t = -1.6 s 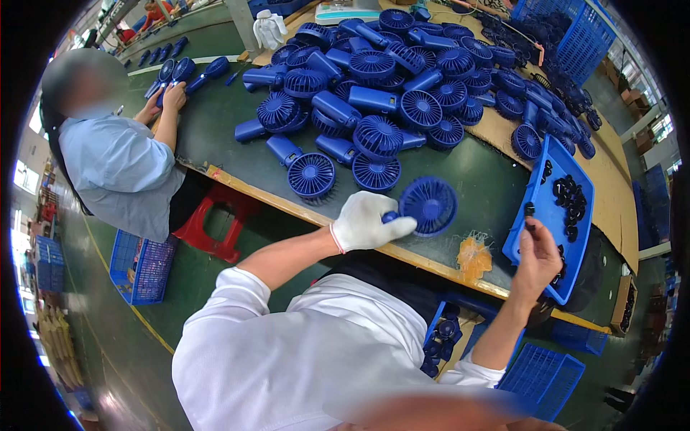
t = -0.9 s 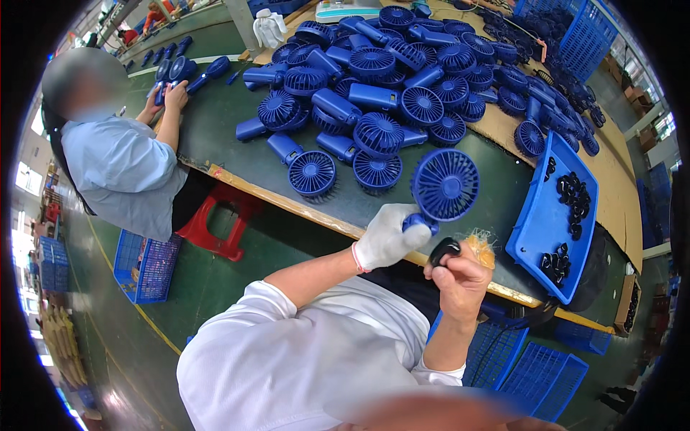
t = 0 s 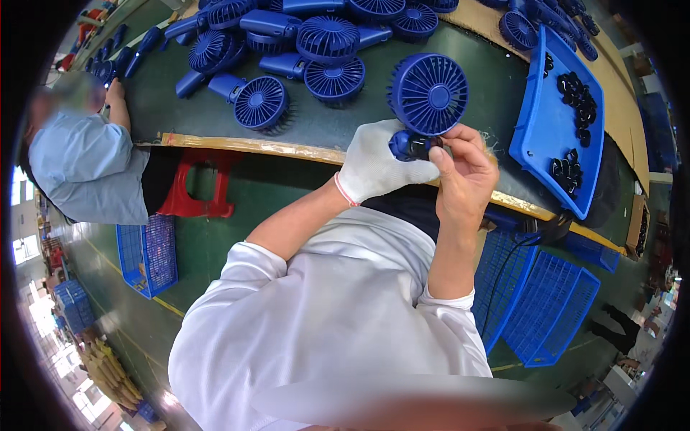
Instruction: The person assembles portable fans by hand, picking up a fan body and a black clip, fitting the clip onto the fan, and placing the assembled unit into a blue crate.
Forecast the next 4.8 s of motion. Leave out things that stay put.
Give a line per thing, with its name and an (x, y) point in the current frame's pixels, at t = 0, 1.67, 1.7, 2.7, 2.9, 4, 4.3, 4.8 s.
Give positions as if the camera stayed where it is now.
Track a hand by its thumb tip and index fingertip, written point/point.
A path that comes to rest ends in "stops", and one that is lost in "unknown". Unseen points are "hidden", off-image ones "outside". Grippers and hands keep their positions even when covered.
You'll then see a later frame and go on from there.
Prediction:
blue portable fan: (424, 107) (504, 107) (502, 105) (515, 117) stops
blue portable fan: (249, 98) (249, 98) (249, 98) (289, 118) (244, 92) (388, 105) (396, 114) (500, 122)
small black clip: hidden hidden hidden (497, 130) (419, 138) (368, 133) hidden hidden
left hand: (433, 160)/(419, 143) (245, 109)/(239, 79) (250, 113)/(243, 79) (285, 133)/(258, 131) (256, 110)/(266, 109) (385, 135)/(380, 139) (365, 103)/(398, 142) (312, 81)/(300, 60)
right hand: (426, 150)/(438, 138) (489, 119)/(500, 126) (488, 116)/(502, 126) (492, 139)/(504, 117) (422, 143)/(428, 135) (408, 117)/(371, 116) (384, 123)/(395, 113) (468, 129)/(488, 139)

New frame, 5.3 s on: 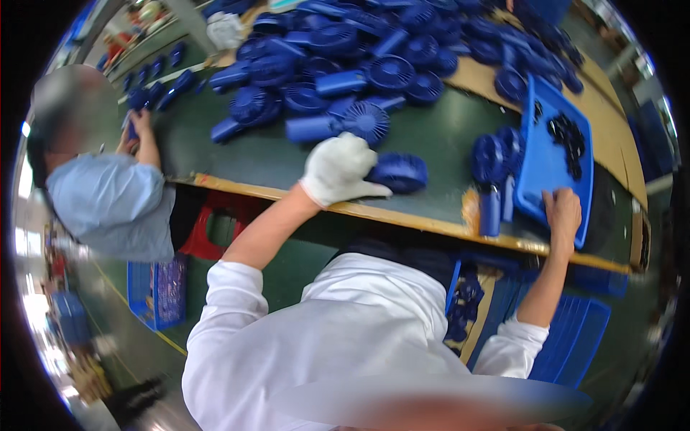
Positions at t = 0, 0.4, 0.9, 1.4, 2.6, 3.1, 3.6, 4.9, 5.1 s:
blue portable fan: (386, 172) (388, 183) (381, 156) (393, 148) (424, 172) (495, 213) (469, 185) (467, 167) (467, 167)
blue portable fan: hidden hidden hidden (459, 122) (459, 122) (459, 122) (466, 109) (404, 187) (382, 146)
small black clip: hidden hidden (550, 187) (405, 179) (417, 190) hidden hidden hidden hidden
small black clip: hidden hidden hidden hidden hidden hidden hidden (529, 188) (483, 188)
left hand: (381, 190)/(363, 167) (379, 197)/(362, 176) (375, 175)/(351, 173) (389, 175)/(396, 176) (408, 173)/(412, 200) (441, 139)/(448, 134) (450, 90)/(460, 82) (393, 204)/(368, 191) (379, 168)/(379, 173)
right hand: (543, 193)/(553, 198) (560, 180)/(562, 179) (545, 192)/(554, 181) (403, 187)/(406, 177) (426, 181)/(404, 186) (464, 219)/(479, 207) (455, 203)/(471, 205) (525, 185)/(519, 177) (480, 183)/(469, 177)

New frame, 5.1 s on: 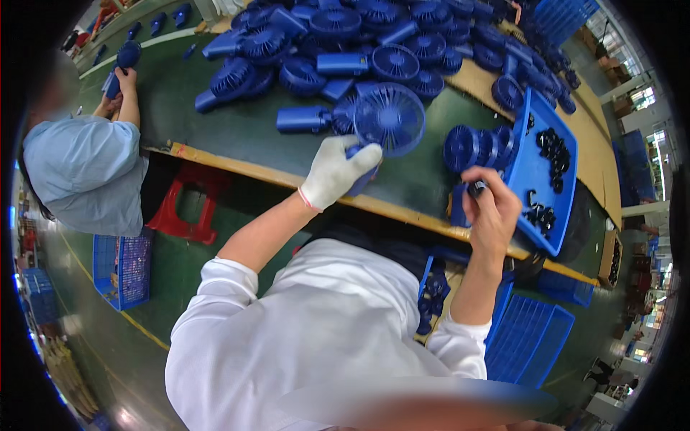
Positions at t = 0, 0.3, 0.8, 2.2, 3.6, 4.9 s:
blue portable fan: (484, 153) (484, 153) (484, 153) (471, 193) hidden hidden
blue portable fan: (461, 165) (461, 165) (461, 165) (440, 190) hidden hidden
blue portable fan: (382, 131) (400, 141) (393, 144) (423, 209) hidden hidden
blue portable fan: (329, 117) (329, 117) (329, 117) (340, 118) (422, 179) (426, 144)
small black clip: (477, 189) (426, 146) (375, 163) hidden hidden hidden
left hand: (375, 154)/(372, 159) (384, 143)/(404, 173) (399, 168)/(394, 186) (342, 136)/(324, 109) (410, 195)/(405, 171) (417, 181)/(415, 173)
right hand: (474, 183)/(465, 176) (428, 156)/(431, 150) (406, 187)/(415, 179) (414, 236)/(428, 231) (517, 219)/(521, 217) (418, 191)/(420, 186)

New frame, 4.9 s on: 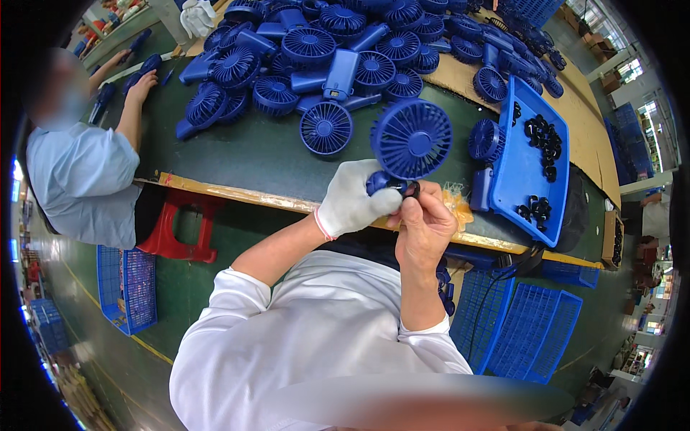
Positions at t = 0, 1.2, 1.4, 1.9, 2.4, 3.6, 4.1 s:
blue portable fan: (405, 151) (450, 149) (461, 151) (469, 160) stops
blue portable fan: (327, 121) (327, 121) (327, 121) (363, 174) (366, 180) (342, 160) (380, 174)
small black clip: (406, 189) (443, 168) hidden hidden hidden hidden hidden
small black clip: hidden hidden hidden hidden (530, 164) (367, 210) hidden
left hand: (399, 190)/(398, 181) (338, 118)/(353, 111) (303, 90)/(335, 81) (342, 196)/(342, 156) (348, 190)/(347, 164) (341, 187)/(350, 182) (380, 203)/(370, 201)
right hand: (401, 200)/(403, 195) (433, 168)/(446, 170) (458, 158)/(458, 160) (524, 190)/(528, 190) (528, 167)/(531, 166) (367, 222)/(368, 212) (388, 201)/(375, 207)

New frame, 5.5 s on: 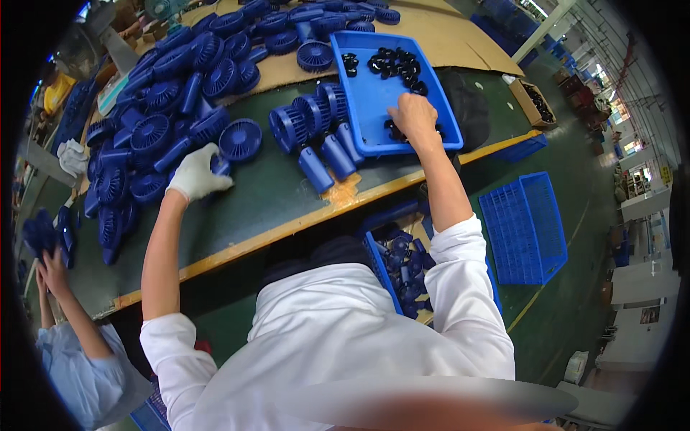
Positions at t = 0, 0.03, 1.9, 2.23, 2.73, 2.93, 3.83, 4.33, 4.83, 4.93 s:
blue portable fan: (321, 129) (321, 129) (321, 129) (321, 129) (321, 129) (321, 129) (321, 129) (328, 157) (422, 262) (418, 266)
blue portable fan: (299, 143) (299, 143) (299, 143) (299, 143) (299, 143) (299, 143) (299, 143) (296, 174) (408, 263) (404, 268)
blue portable fan: (234, 148) (233, 149) (256, 177) (273, 180) (284, 170) (290, 166) (279, 159) (281, 205) (394, 268) (391, 272)
blue portable fan: hidden hidden (225, 150) (225, 150) (225, 150) (225, 150) (222, 134) (211, 144) (254, 171) (254, 175)
small black clip: hidden hidden (254, 211) (269, 200) (279, 190) (286, 187) hidden hidden hidden hidden
left hand: (227, 178)/(214, 152) (226, 184)/(213, 157) (267, 205)/(265, 208) (247, 193)/(283, 216) (256, 183)/(285, 187) (252, 177)/(253, 173) (246, 148)/(221, 153) (229, 154)/(198, 149) (247, 188)/(232, 175) (247, 192)/(230, 181)
right hand: (390, 109)/(398, 107) (395, 111)/(401, 108) (279, 181)/(258, 202) (269, 189)/(260, 197) (287, 174)/(266, 195) (284, 177)/(282, 180) (288, 189)/(298, 162) (306, 224)/(314, 207) (393, 289)/(403, 281) (393, 289)/(402, 286)

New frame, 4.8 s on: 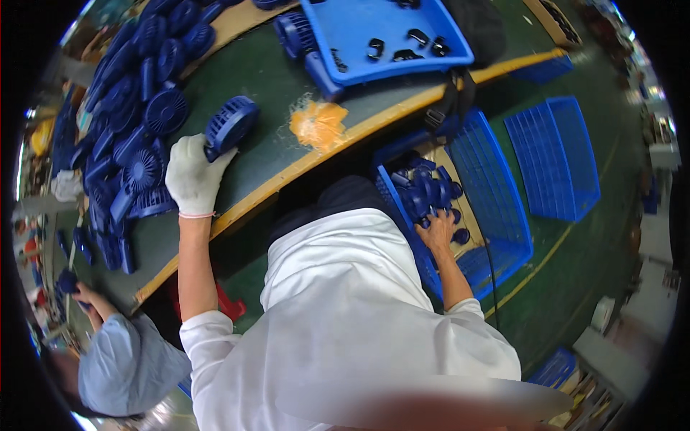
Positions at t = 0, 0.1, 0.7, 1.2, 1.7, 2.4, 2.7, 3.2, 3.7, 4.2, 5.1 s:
blue portable fan: (224, 133) (224, 136) (221, 129) (221, 135) (217, 137) (195, 136) (207, 132) (236, 120) (269, 62) (262, 65) (262, 65)
blue portable fan: hidden hidden hidden hidden (177, 125) (177, 125) (177, 125) (177, 125) (203, 107) (259, 161) (172, 146)
small black clip: hidden hidden hidden (377, 45) (311, 63) (234, 160) (238, 156) hidden hidden hidden hidden
left hand: (225, 151)/(204, 143) (225, 155)/(203, 150) (230, 146)/(205, 143) (242, 150)/(217, 151) (242, 145)/(221, 155) (247, 153)/(248, 155) (252, 144)/(254, 151) (243, 149)/(238, 132) (193, 128)/(182, 113) (265, 183)/(238, 166) (196, 154)/(215, 141)
right hand: (415, 227)/(425, 217) (416, 226)/(427, 221) (386, 128)/(394, 116) (375, 54)/(373, 44) (314, 79)/(312, 61) (241, 155)/(247, 160) (266, 114)/(245, 137) (243, 143)/(254, 119) (294, 64)/(303, 57) (415, 28)/(415, 26) (228, 117)/(222, 111)

